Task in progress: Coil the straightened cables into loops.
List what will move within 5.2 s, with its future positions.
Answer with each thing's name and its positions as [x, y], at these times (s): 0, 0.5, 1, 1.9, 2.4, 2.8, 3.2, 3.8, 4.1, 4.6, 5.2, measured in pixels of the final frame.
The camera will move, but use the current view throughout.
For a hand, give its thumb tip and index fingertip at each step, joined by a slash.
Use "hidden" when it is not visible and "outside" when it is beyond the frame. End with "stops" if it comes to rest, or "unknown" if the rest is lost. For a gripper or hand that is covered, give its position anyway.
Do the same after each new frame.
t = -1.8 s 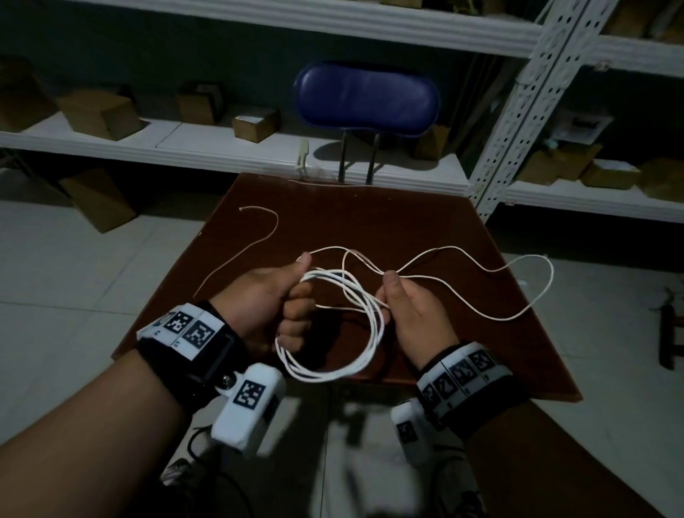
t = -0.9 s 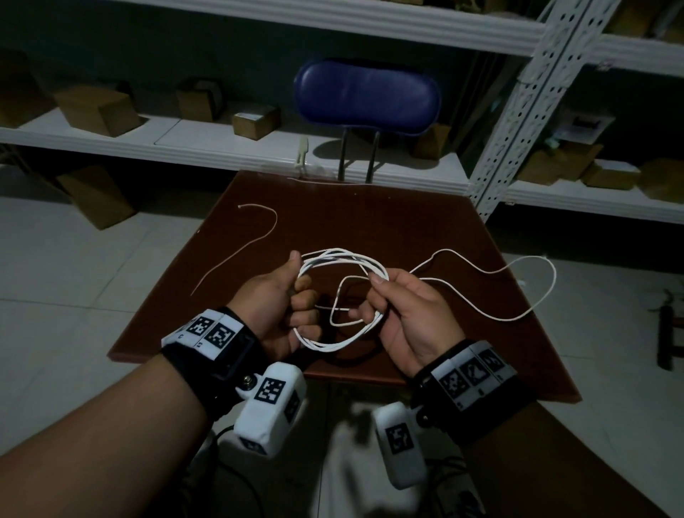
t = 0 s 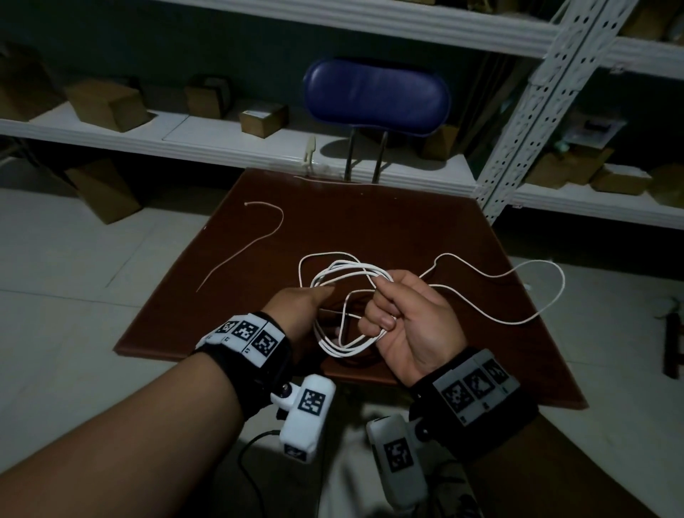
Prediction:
white cable: [352, 305] [357, 303] [353, 307] [351, 312] [341, 299] [333, 294] [324, 291] [316, 295] [315, 293] [308, 285] [284, 283]
left hand: [336, 291]/[342, 302] [333, 285]/[324, 284] [318, 262]/[327, 288] [332, 263]/[326, 292] [309, 246]/[308, 274] [297, 242]/[294, 269] [290, 242]/[290, 268] [282, 248]/[279, 272] [279, 249]/[277, 272] [267, 245]/[265, 267] [238, 245]/[243, 264]
right hand: [376, 281]/[382, 283] [386, 288]/[392, 291] [379, 292]/[367, 296] [366, 312]/[384, 307] [406, 292]/[402, 293] [393, 292]/[401, 303] [396, 291]/[421, 246] [462, 259]/[459, 274] [404, 279]/[417, 297] [362, 355]/[370, 353] [559, 239]/[564, 254]

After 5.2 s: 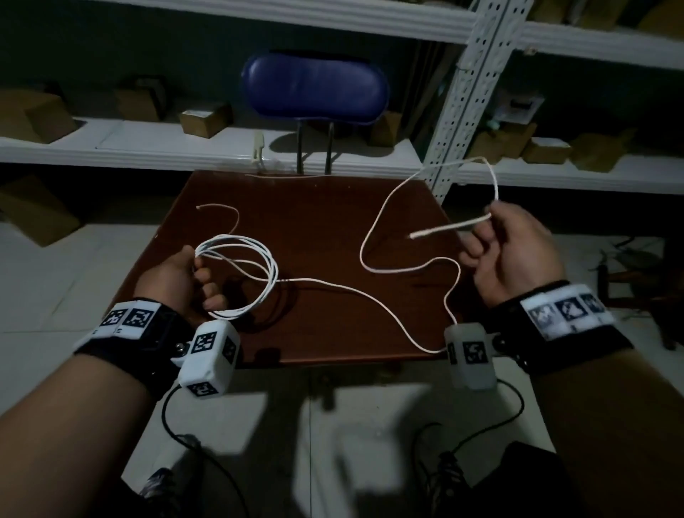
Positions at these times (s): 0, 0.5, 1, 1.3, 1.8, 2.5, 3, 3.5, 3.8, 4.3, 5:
white cable: [244, 278] [271, 283] [288, 298] [288, 305] [288, 278] [309, 276] [326, 281] [337, 264] [336, 262] [322, 291] [305, 295]
left hand: [192, 248]/[199, 265] [230, 246]/[230, 266] [261, 242]/[250, 270] [262, 242]/[246, 270] [244, 235]/[242, 260] [262, 241]/[268, 266] [287, 256]/[298, 283] [274, 266]/[311, 308] [289, 263]/[347, 317] [258, 229]/[301, 266] [281, 239]/[277, 277]
right hand: [486, 206]/[491, 219] [395, 172]/[391, 180] [365, 229]/[347, 231] [324, 256]/[304, 280] [342, 236]/[334, 263] [335, 249]/[329, 263] [359, 237]/[367, 265] [376, 225]/[383, 256] [377, 223]/[382, 256] [356, 244]/[364, 273] [333, 252]/[329, 287]

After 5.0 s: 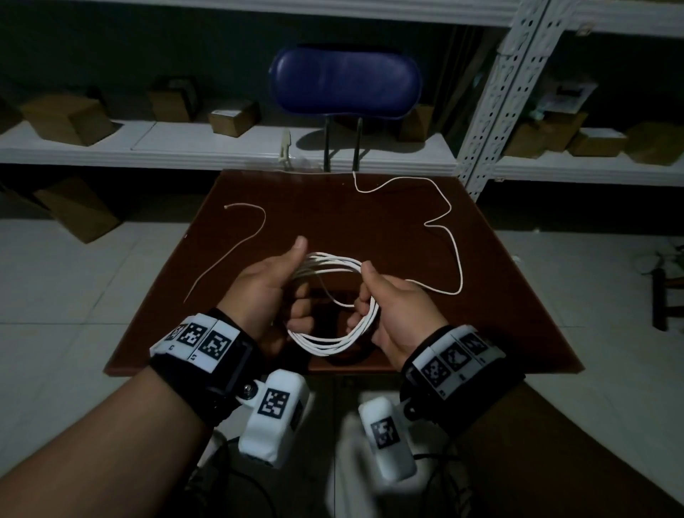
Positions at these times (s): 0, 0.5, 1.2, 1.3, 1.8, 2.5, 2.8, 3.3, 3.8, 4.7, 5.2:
white cable: [333, 303] [330, 316] [314, 288] [316, 288] [326, 285] [359, 272] [395, 243] [371, 261] [346, 292] [329, 310] [326, 324]
left hand: [309, 244]/[304, 284] [305, 253]/[287, 278] [275, 233]/[262, 269] [275, 234]/[260, 272] [281, 235]/[274, 267] [300, 247]/[322, 278] [352, 292]/[367, 356] [292, 234]/[326, 264] [310, 255]/[315, 265] [302, 267]/[296, 277] [305, 273]/[285, 277]
right hand: [363, 257]/[359, 295] [386, 253]/[357, 268] [387, 259]/[402, 294] [390, 259]/[385, 289] [373, 266]/[343, 268] [401, 236]/[402, 268] [441, 232]/[434, 258] [416, 237]/[410, 266] [382, 253]/[381, 279] [351, 282]/[375, 252] [399, 253]/[372, 281]

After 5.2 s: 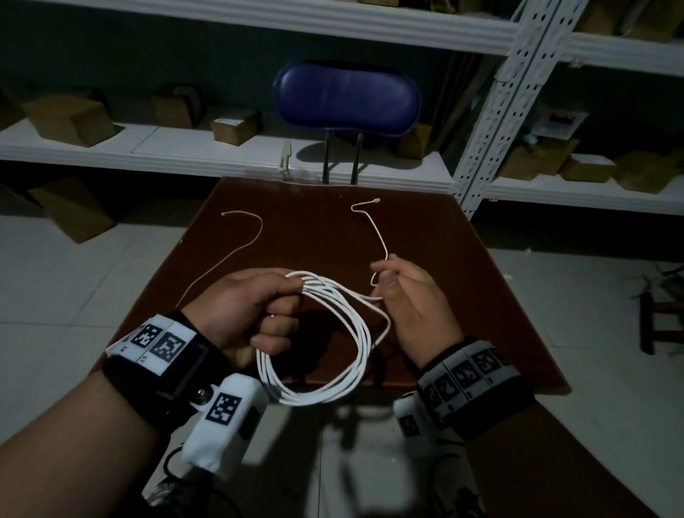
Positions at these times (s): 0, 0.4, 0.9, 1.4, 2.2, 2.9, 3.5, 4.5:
white cable: [317, 336] [315, 296] [334, 296] [358, 299] [361, 296] [354, 314] [334, 314] [319, 293]
left hand: [300, 285]/[279, 288] [276, 256]/[258, 273] [294, 268]/[289, 283] [326, 278]/[332, 308] [279, 262]/[328, 305] [334, 278]/[345, 293] [303, 265]/[299, 292] [276, 248]/[284, 271]
right hand: [393, 269]/[366, 295] [379, 256]/[348, 293] [364, 270]/[353, 278] [393, 266]/[388, 281] [400, 264]/[393, 280] [383, 279]/[376, 294] [390, 257]/[368, 283] [378, 281]/[361, 291]

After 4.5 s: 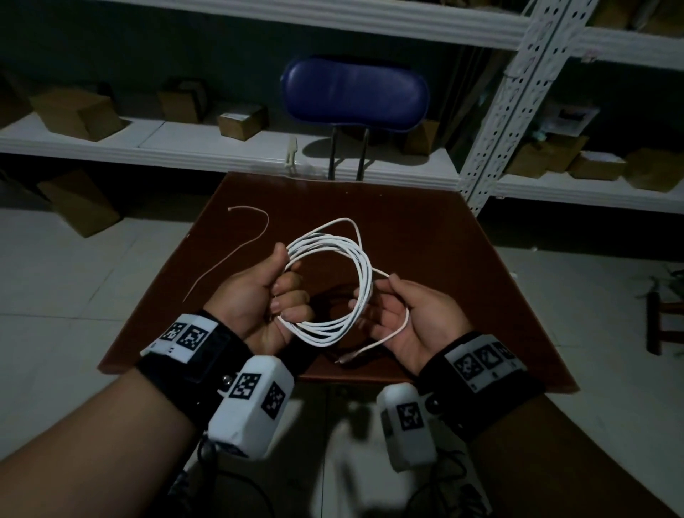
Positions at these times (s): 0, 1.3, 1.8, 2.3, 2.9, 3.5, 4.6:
white cable: [327, 288] [353, 314] [349, 314] [355, 315] [357, 313] [357, 317] [343, 305]
left hand: [285, 243]/[293, 266] [314, 269]/[324, 297] [309, 271]/[309, 289] [318, 268]/[317, 294] [317, 275]/[334, 303] [324, 294]/[329, 300] [189, 261]/[187, 269]
right hand: [386, 277]/[369, 287] [394, 260]/[363, 296] [382, 279]/[377, 299] [400, 255]/[399, 302] [410, 275]/[399, 311] [411, 280]/[393, 310] [399, 265]/[383, 298]

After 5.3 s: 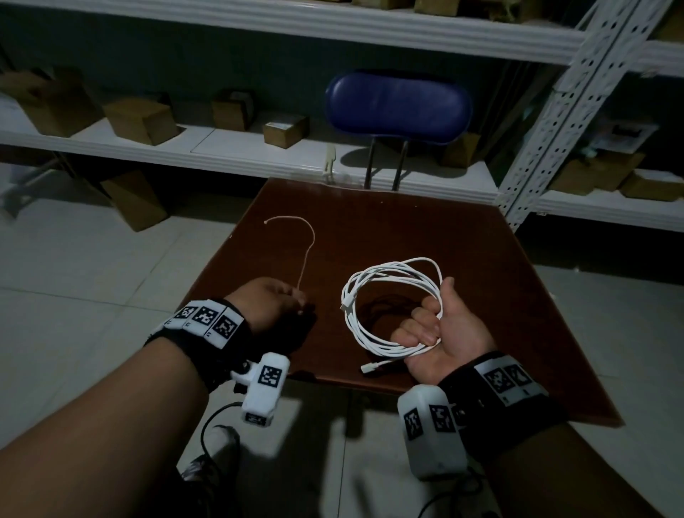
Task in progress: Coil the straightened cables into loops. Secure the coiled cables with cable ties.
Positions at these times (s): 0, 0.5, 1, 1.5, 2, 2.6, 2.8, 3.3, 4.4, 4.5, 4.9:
white cable: [392, 308] [414, 287] [441, 280] [470, 282] [474, 303] [461, 299] [441, 299] [398, 311] [392, 319] stops
white cable tie: [310, 249] [320, 251] [309, 260] [385, 315] [353, 296] [381, 294] [384, 289] [390, 279] [482, 340] [492, 346] [494, 346]
left hand: [298, 300]/[307, 305] [309, 264]/[318, 266] [333, 290]/[324, 294] [375, 312]/[383, 308] [302, 294]/[278, 305] [317, 318]/[313, 323] [338, 329]/[336, 341] [362, 301]/[360, 317] [375, 334]/[371, 275] [372, 335]/[373, 280] [379, 317]/[376, 277]
right hand: [450, 274]/[434, 306] [477, 260]/[458, 289] [509, 257]/[489, 285] [541, 263]/[520, 291] [538, 282]/[519, 308] [527, 278]/[506, 304] [507, 276]/[489, 304] [456, 282]/[441, 313] [447, 293]/[428, 319] stops

